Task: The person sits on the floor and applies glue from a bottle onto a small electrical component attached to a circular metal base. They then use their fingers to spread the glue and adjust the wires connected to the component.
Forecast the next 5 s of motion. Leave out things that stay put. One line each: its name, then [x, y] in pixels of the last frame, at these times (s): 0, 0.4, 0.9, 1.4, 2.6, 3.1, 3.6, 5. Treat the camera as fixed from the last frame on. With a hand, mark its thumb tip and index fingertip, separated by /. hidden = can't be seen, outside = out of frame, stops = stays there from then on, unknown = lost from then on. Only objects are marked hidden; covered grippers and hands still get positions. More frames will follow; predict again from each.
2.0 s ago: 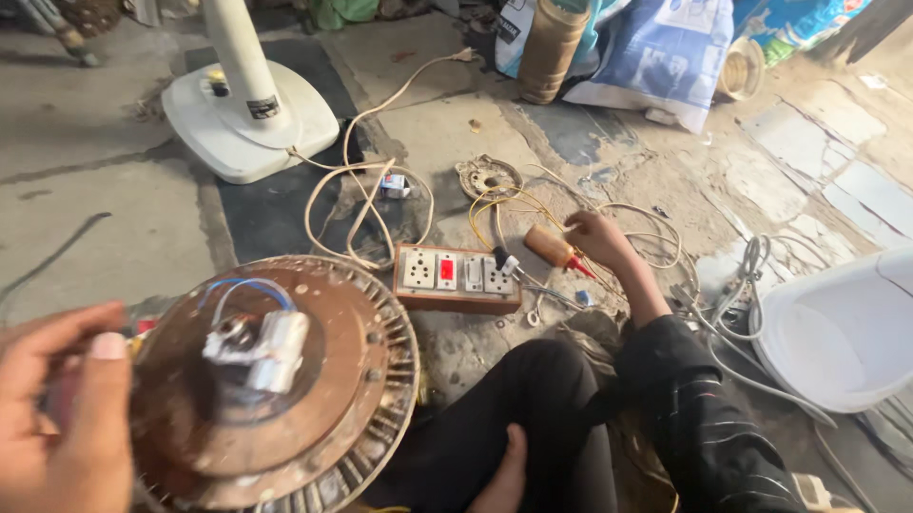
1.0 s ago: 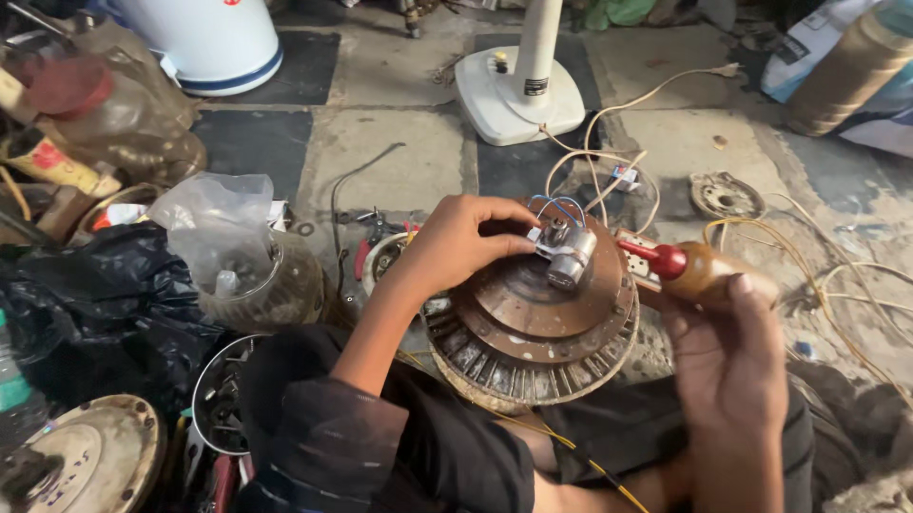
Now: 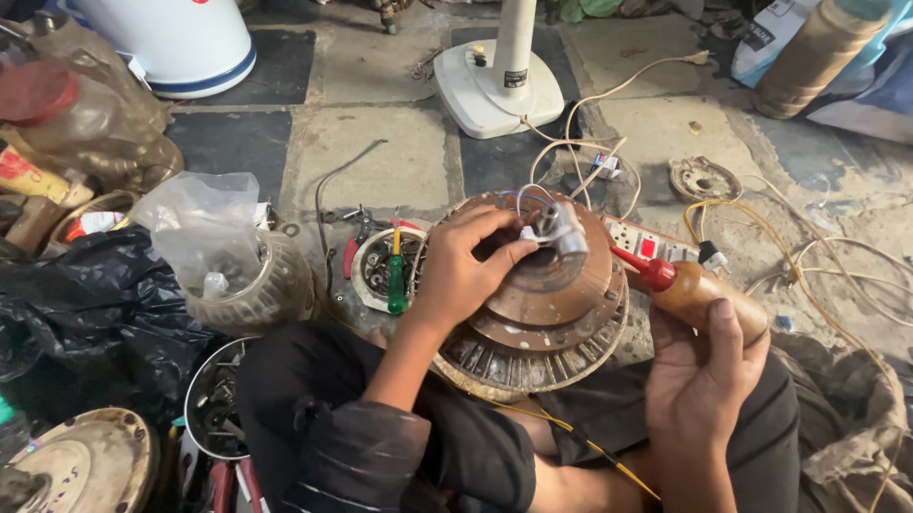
amber squeeze bottle with red nozzle: [695, 295] [697, 298] [655, 203] [736, 304] outside outside outside outside
round brown ceiling fan motor: [539, 282] [539, 282] [546, 268] [616, 361] outside outside outside outside
silver capacitor with blue wires: [568, 231] [576, 216] [568, 214] [670, 296] [658, 509] [650, 512] outside outside
left hand: [532, 246]/[519, 224] [498, 224]/[487, 229] [472, 219]/[485, 195] [554, 303]/[565, 270] outside [645, 492]/[658, 481] [631, 505]/[648, 489] [629, 504]/[647, 490]
right hand: [728, 308]/[721, 295] [727, 311]/[721, 298] [690, 214]/[648, 193] [785, 315]/[725, 288] outside/[805, 491] outside/[842, 466] outside/[808, 471] outside/[848, 461]

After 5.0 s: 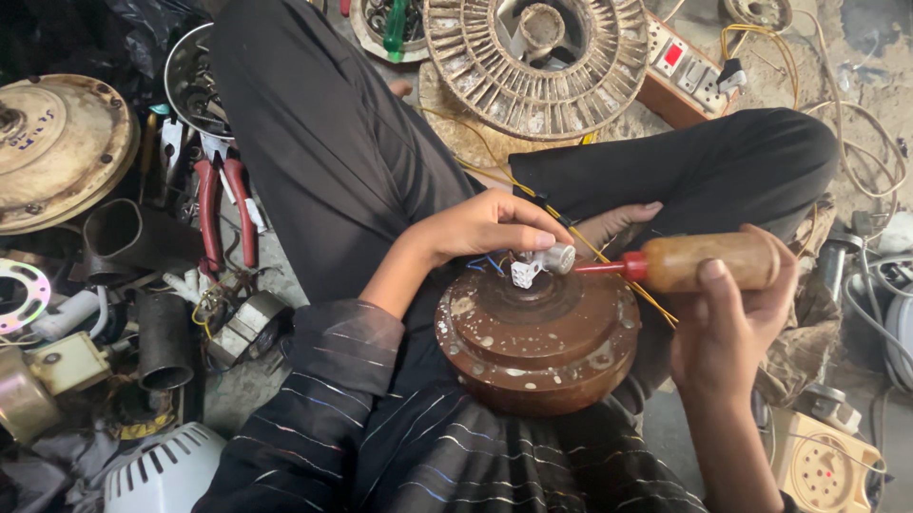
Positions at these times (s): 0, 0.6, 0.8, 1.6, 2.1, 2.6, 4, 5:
amber squeeze bottle with red nozzle: [698, 262] [646, 262] [645, 261] [732, 248] [754, 247] [764, 245] [772, 253] [760, 254]
silver capacitor with blue wires: [552, 256] [555, 254] [554, 254] [554, 256] [510, 256] [553, 257] [513, 282] [561, 261]
left hand: [547, 244]/[567, 245] [549, 243]/[567, 244] [549, 244]/[568, 245] [552, 245]/[580, 245] [543, 219]/[526, 238] [467, 192]/[502, 221] [513, 166]/[563, 184] [526, 166]/[574, 203]
right hand: [711, 265]/[751, 236] [637, 271]/[708, 229] [634, 271]/[708, 228] [744, 253]/[777, 230] [790, 254]/[791, 239] [805, 257]/[792, 239] [825, 261]/[797, 246] [809, 261]/[780, 241]

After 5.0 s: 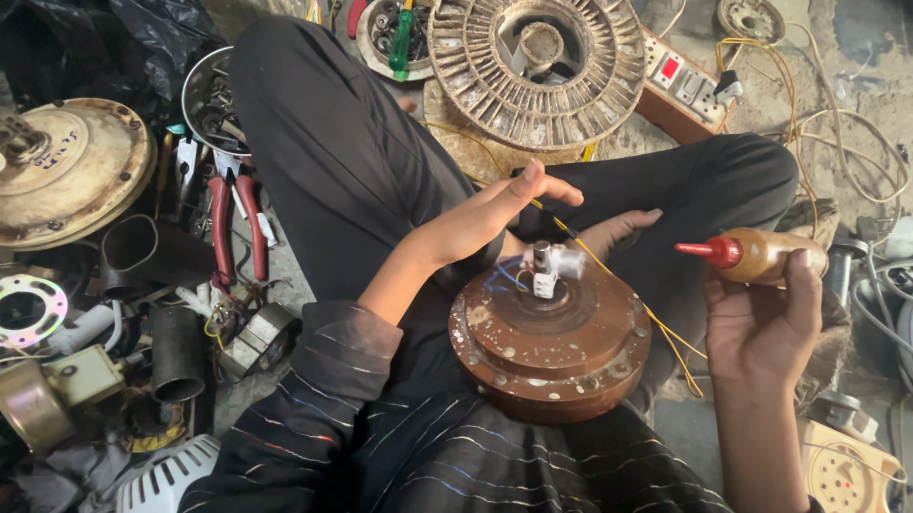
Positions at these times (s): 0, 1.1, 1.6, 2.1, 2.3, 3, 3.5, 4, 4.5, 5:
amber squeeze bottle with red nozzle: [759, 256] [752, 252] [756, 245] [756, 251] [743, 252] [757, 275] [760, 276] [746, 276] [727, 280] [724, 279]
silver capacitor with blue wires: [565, 262] [570, 278] [493, 262] [528, 298] [528, 298] [535, 243] [506, 265] [587, 309] [607, 303] [573, 294]
left hand: [530, 168]/[577, 205] [556, 310]/[593, 195] [507, 176]/[514, 112] [506, 255]/[496, 244] [487, 271]/[472, 250] [499, 268]/[542, 228] [489, 286]/[500, 248] [568, 335]/[587, 289] [584, 326]/[602, 287] [574, 319]/[547, 289]
right hand: [807, 263]/[779, 243] [803, 255]/[771, 241] [807, 255]/[776, 243] [804, 258]/[774, 247] [795, 259]/[768, 246] [795, 256]/[741, 260] [800, 260]/[751, 259] [787, 259]/[735, 258] [767, 266]/[721, 260] [765, 266]/[720, 259]

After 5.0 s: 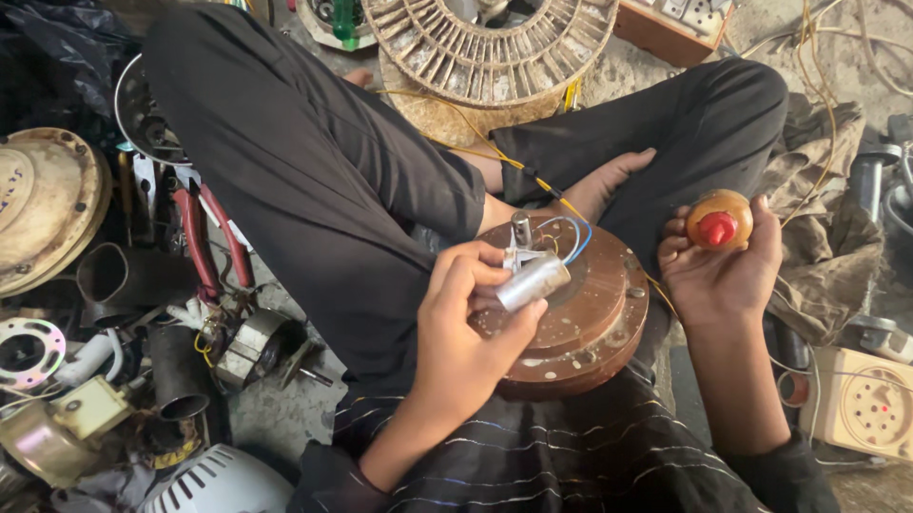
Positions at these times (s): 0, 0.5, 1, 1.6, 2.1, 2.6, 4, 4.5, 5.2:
amber squeeze bottle with red nozzle: [719, 222] [719, 223] [713, 227] [723, 231] [704, 232] [699, 237] [696, 217] stops
silver capacitor with blue wires: [532, 282] [510, 289] [573, 382] [579, 194] [581, 195] [574, 191] [507, 165] stops
left hand: [538, 308]/[504, 281] [509, 312]/[481, 280] [586, 413]/[586, 343] [589, 118]/[572, 47] [534, 226]/[553, 207] [546, 155]/[538, 155] [499, 245]/[489, 252] [551, 267]/[522, 231] [577, 242]/[522, 222]
right hand: [763, 201]/[711, 201] [766, 202]/[712, 202] [761, 206]/[707, 206] [768, 211]/[714, 209] [756, 211]/[708, 210] [761, 214]/[712, 194] [755, 209]/[696, 197] stops

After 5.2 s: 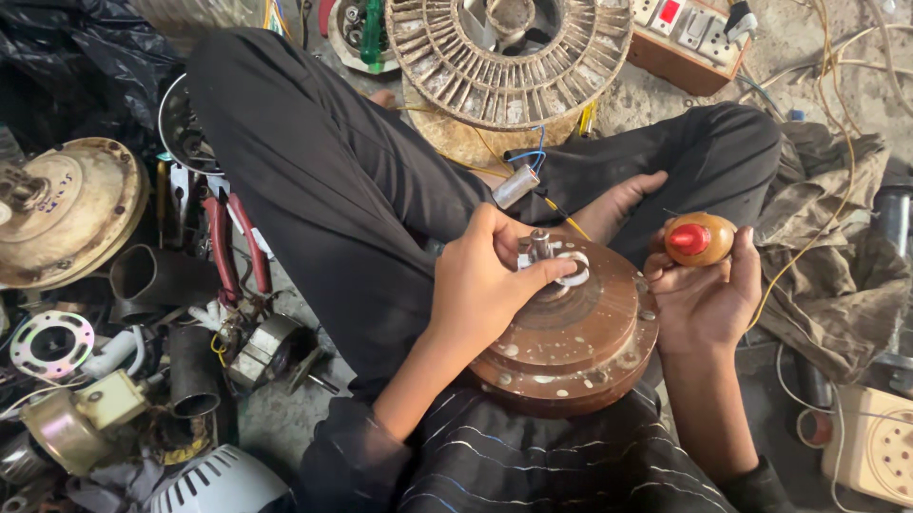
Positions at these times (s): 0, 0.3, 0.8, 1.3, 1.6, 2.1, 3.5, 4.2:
amber squeeze bottle with red nozzle: [698, 239] [700, 237] [697, 239] [695, 242] [690, 239] [691, 247] [667, 246] [660, 251]
round brown ceiling fan motor: [559, 322] [558, 322] [548, 323] [545, 325] [543, 323] [536, 330] stops
left hand: [573, 263]/[521, 241] [557, 227]/[492, 234] [528, 225]/[526, 209] [566, 238]/[588, 254] [546, 259]/[552, 246] outside/[678, 477] [529, 276]/[541, 235] [486, 234]/[505, 217]
right hand: [755, 235]/[699, 219] [757, 234]/[700, 219] [752, 234]/[695, 220] [749, 237]/[691, 221] [746, 235]/[691, 220] [748, 241]/[696, 226] [715, 237]/[693, 202] [702, 241]/[692, 204]

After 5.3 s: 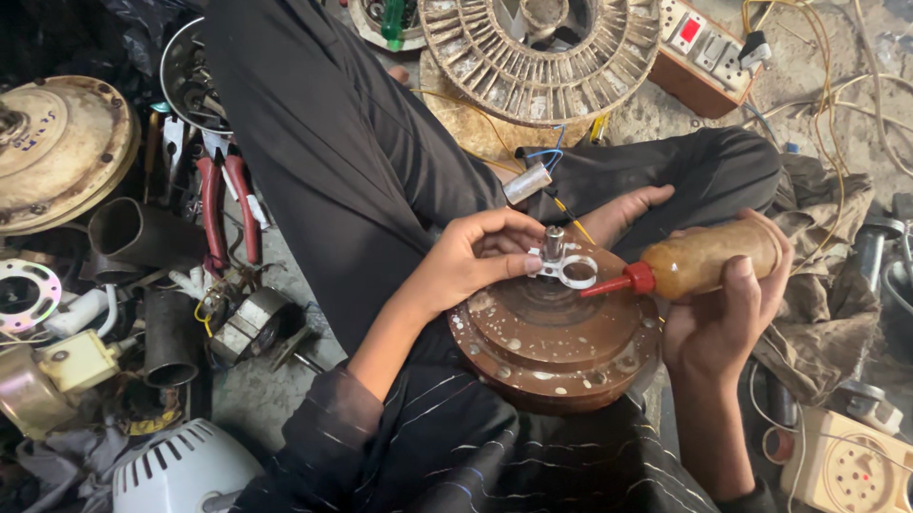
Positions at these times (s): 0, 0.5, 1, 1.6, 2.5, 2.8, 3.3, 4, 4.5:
amber squeeze bottle with red nozzle: [703, 261] [670, 263] [668, 266] [675, 268] [734, 259] [736, 256] [718, 256] [701, 265] [710, 263]
round brown ceiling fan motor: [553, 323] [552, 323] [553, 323] [553, 327] [550, 329] [563, 327] [547, 332] [551, 341] [570, 334]
left hand: [533, 266]/[542, 236] [537, 270]/[540, 240] [535, 269]/[540, 240] [529, 259]/[538, 238] [546, 177]/[567, 240] [463, 256]/[498, 322] [381, 183]/[453, 221] [531, 189]/[587, 252] [450, 311]/[512, 342]
right hand: [741, 262]/[746, 222] [688, 261]/[731, 232] [676, 265]/[739, 234] [683, 268]/[746, 236] [793, 261]/[756, 244] [795, 257]/[752, 247] [775, 256]/[725, 240] [759, 260]/[707, 245] [768, 261]/[714, 243]

